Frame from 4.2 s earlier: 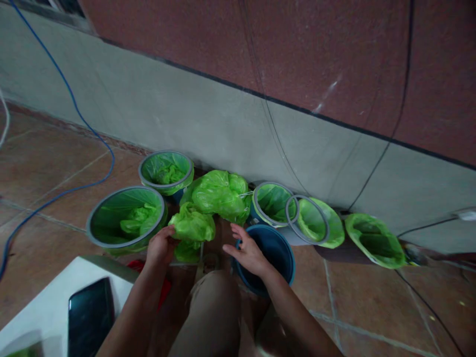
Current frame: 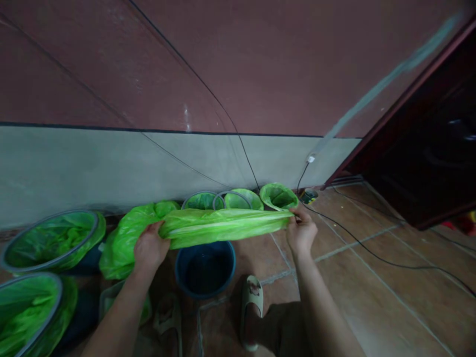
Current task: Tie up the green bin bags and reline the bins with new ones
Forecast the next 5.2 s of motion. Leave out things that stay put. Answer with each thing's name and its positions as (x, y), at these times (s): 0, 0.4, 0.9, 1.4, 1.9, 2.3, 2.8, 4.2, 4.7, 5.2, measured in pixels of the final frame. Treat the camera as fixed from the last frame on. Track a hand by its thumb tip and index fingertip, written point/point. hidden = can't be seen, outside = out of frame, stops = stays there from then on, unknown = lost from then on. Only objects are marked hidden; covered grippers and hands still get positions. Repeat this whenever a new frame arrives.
new green bin liner: (227, 225) (206, 227) (202, 218) (215, 235) (218, 235) (216, 236) (222, 234) (216, 209) (214, 227) (217, 232)
left hand: (166, 237)/(164, 222) (174, 226)/(178, 212) (186, 225)/(188, 206) (189, 232)/(189, 209) (203, 227)/(210, 218) (194, 221)/(199, 214) (207, 231)/(212, 222) (163, 217)/(164, 212) unknown
right hand: (292, 218)/(288, 212) (264, 243)/(260, 243) (216, 251)/(218, 242) (244, 224)/(238, 220) (238, 228)/(231, 225) (247, 223)/(243, 219) (251, 222)/(247, 218) (268, 236)/(262, 235) (248, 252)/(244, 241) (254, 232)/(248, 230)

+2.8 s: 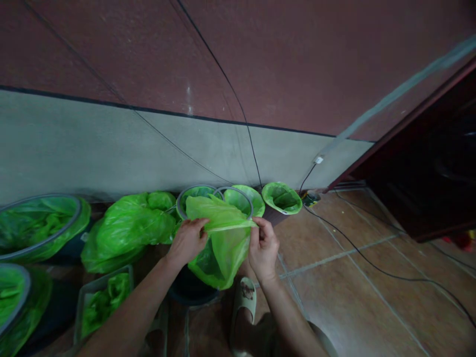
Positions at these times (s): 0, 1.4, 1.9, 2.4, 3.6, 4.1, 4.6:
new green bin liner: (220, 238) (215, 207) (211, 226) (215, 234) (210, 213) (201, 225) (209, 233)
left hand: (203, 231)/(210, 222) (153, 213)/(154, 207) unknown
right hand: (255, 228)/(252, 222) (271, 242)/(264, 240) (247, 257)/(243, 244) (256, 236)/(249, 233) (292, 222)/(284, 214) (255, 265)/(244, 263) (195, 301)/(188, 301)

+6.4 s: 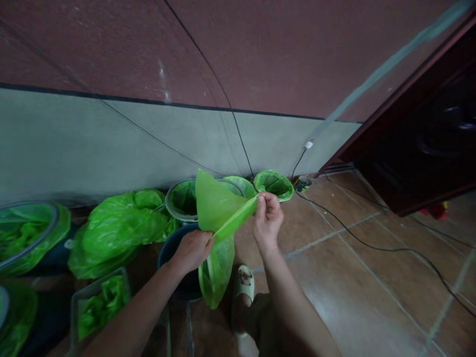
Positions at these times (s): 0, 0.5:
new green bin liner: (219, 226) (241, 209)
left hand: (215, 239)/(211, 248) (188, 233)/(189, 234)
right hand: (263, 198)/(258, 199) (320, 200)/(315, 202)

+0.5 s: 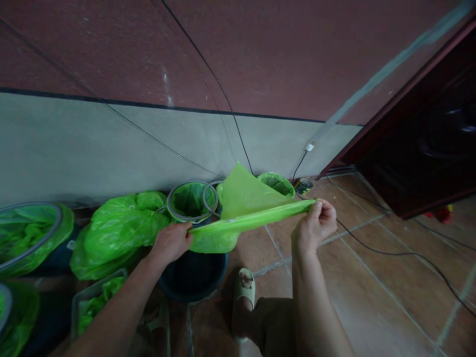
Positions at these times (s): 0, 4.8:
new green bin liner: (242, 210) (175, 233)
left hand: (188, 234)/(190, 235) (104, 224)/(102, 216)
right hand: (320, 202)/(315, 204) (247, 216)/(253, 212)

